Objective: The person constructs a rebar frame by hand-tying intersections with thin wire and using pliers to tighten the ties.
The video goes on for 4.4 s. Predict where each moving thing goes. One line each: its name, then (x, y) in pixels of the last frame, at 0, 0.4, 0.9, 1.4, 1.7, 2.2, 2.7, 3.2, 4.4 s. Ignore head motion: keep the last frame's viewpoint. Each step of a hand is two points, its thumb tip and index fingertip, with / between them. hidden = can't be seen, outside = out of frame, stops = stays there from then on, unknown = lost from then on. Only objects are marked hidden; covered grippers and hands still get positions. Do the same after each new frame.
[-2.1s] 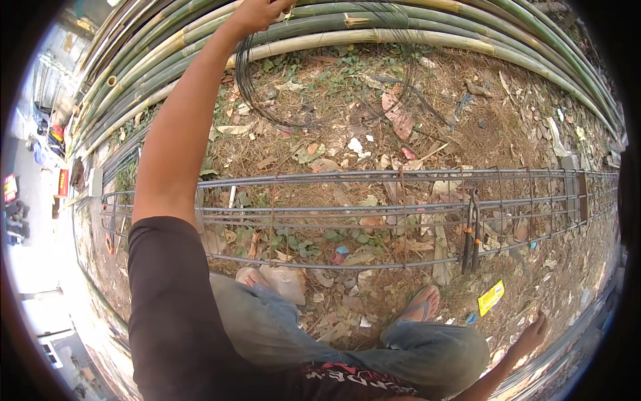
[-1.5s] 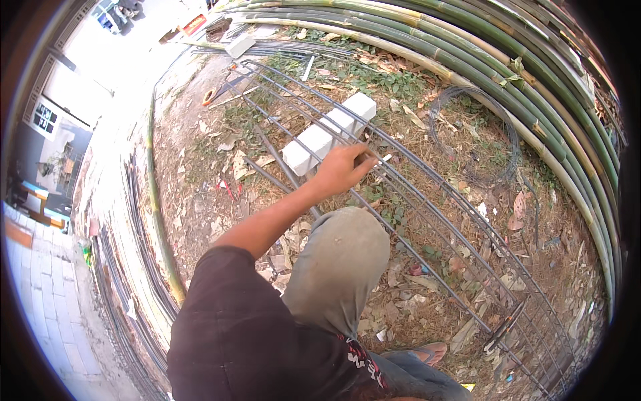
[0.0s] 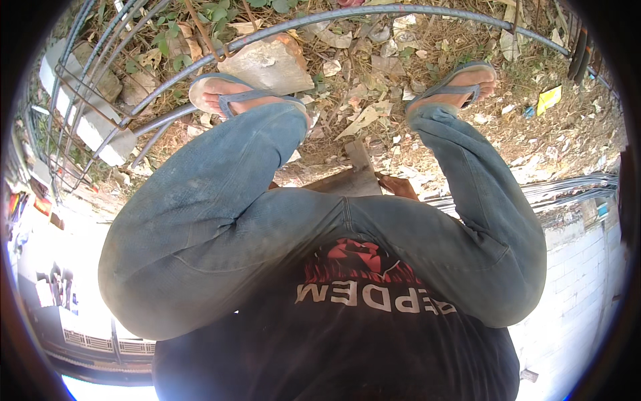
small wooden stool: (351, 178) (355, 139) hidden hidden hidden hidden hidden hidden hidden
short piece of thin tie wire: hidden hidden hidden (374, 349) (367, 186) (548, 290) (532, 217) (535, 159) (412, 29)
left hand: (244, 154)/(243, 153) (227, 123)/(227, 119) (100, 223)/(92, 206) (315, 342)/(288, 307) (347, 185)/(329, 150) outside outside outside outside
right hand: (424, 199)/(421, 197) (410, 188)/(409, 183) (527, 339)/(540, 339) (463, 325)/(463, 318) (400, 219)/(396, 195) (538, 300)/(551, 281) (525, 234)/(532, 208) (531, 175)/(532, 153) (413, 51)/(405, 37)

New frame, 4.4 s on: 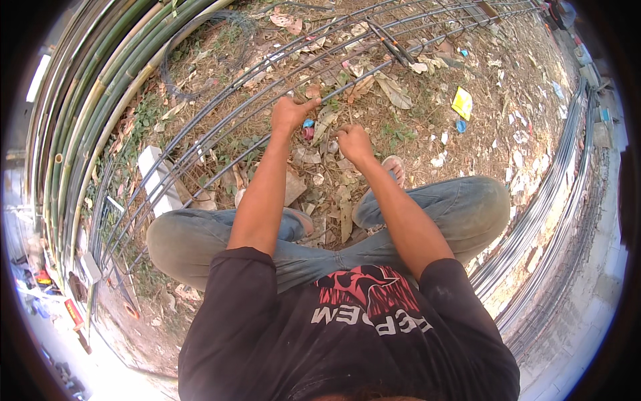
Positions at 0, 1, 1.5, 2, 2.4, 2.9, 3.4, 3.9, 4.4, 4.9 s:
short piece of thin tie wire: (334, 125) (315, 115) (316, 112) (314, 101) (308, 104) (322, 105) (321, 110) (317, 103) (322, 116) (324, 108)
left hand: (318, 106)/(304, 113) (316, 109)/(303, 116) (317, 108)/(307, 112) (315, 108)/(303, 114) (316, 112)/(305, 114) (316, 111)/(306, 113) (318, 109)/(308, 110) (315, 119)/(312, 107) (320, 108)/(316, 110) (321, 109)/(319, 113)
right hand: (339, 133)/(336, 134) (317, 122)/(313, 119) (318, 117)/(314, 117) (322, 99)/(320, 98) (317, 103)/(318, 101) (333, 124)/(330, 107) (327, 136)/(332, 132) (323, 102)/(324, 115) (324, 124)/(327, 128) (336, 102)/(342, 109)

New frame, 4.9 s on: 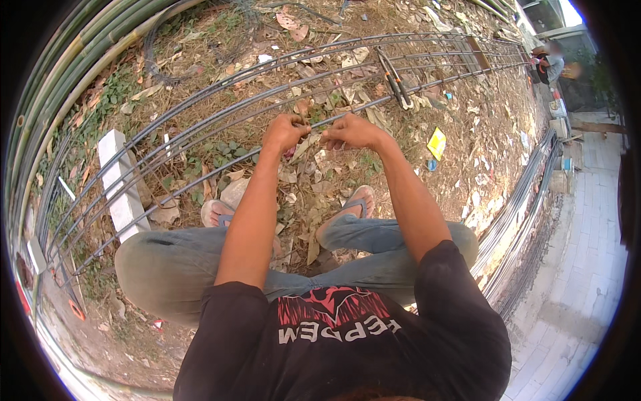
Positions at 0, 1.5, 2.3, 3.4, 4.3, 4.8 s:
pliers with black and orange handles: (394, 78) (342, 151) (336, 155) (337, 150) (338, 159) (340, 154)
left hand: (311, 128)/(306, 132) (317, 123)/(306, 132) (314, 122)/(304, 124) (314, 122)/(307, 109) (314, 123)/(305, 129) (319, 122)/(302, 112)
right hand: (330, 126)/(332, 134) (346, 169)/(337, 140) (343, 172)/(351, 153) (351, 168)/(359, 154) (338, 181)/(349, 182) (347, 162)/(350, 160)

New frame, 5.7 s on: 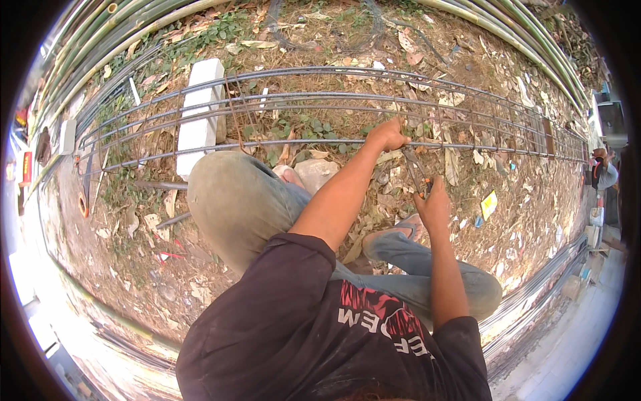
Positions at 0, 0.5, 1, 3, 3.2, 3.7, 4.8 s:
pliers with black and orange handles: (419, 176) (405, 181) (420, 170) (433, 122) stops
rusty rectangular rebar stirrup: (238, 118) (238, 118) hidden (230, 105) (233, 104) (324, 110) hidden
left hand: (409, 142)/(399, 126) (400, 119)/(391, 122) (414, 131)/(420, 145) (234, 122)/(223, 121) (244, 117)/(237, 117) (330, 115)/(324, 117) (389, 167)/(384, 159)
right hand: (416, 192)/(430, 186) (407, 185)/(400, 196) (431, 190)/(403, 179) (442, 144)/(449, 132) (435, 145)/(440, 134) (399, 156)/(402, 146) (399, 158)/(390, 164)

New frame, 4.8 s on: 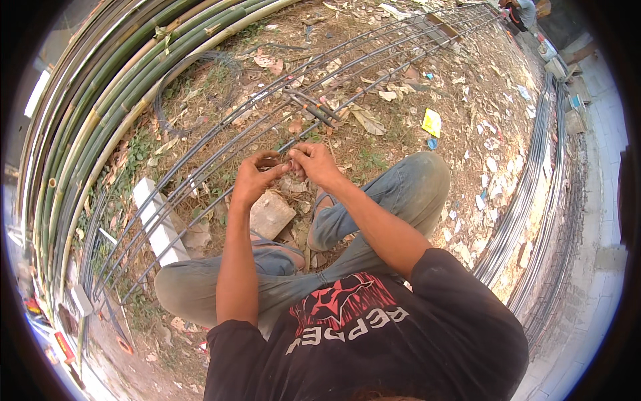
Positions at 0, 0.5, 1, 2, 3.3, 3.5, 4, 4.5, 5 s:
short piece of thin tie wire: (286, 160) (281, 169) (268, 186) (261, 172) (259, 168) (261, 169) (249, 170) (261, 175) (266, 167)
left hand: (287, 167)/(283, 164) (281, 168)/(279, 172) (254, 168)/(242, 167) (258, 170)/(252, 174) (260, 169)/(253, 171) (260, 171)/(254, 173) (253, 177)/(253, 170) (258, 166)/(255, 169) (260, 165)/(256, 173)
right hand: (293, 154)/(291, 164) (288, 173)/(288, 179) (280, 193)/(275, 199) (263, 176)/(265, 174) (264, 172)/(266, 166) (270, 180)/(271, 168) (252, 164)/(261, 180) (264, 189)/(267, 186) (272, 168)/(280, 169)

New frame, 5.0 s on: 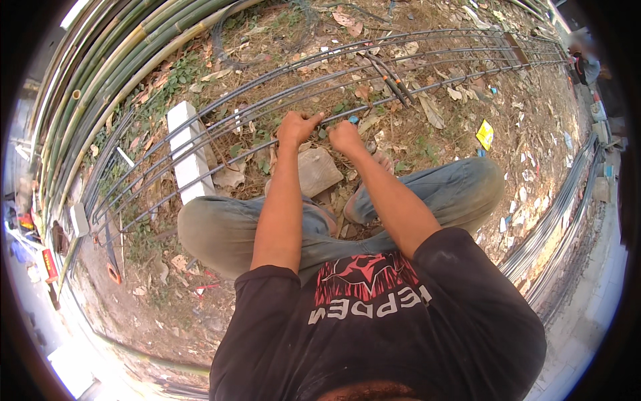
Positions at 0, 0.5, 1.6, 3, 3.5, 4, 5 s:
pliers with black and orange handles: (391, 79) (382, 70) (372, 141) (345, 147) (341, 151) (350, 140) (344, 146)
right hand: (331, 126)/(338, 129) (370, 80)/(379, 79) (369, 149)/(371, 153) (353, 165)/(361, 150) (335, 178)/(350, 167) (362, 156)/(364, 149) (356, 164)/(361, 152)

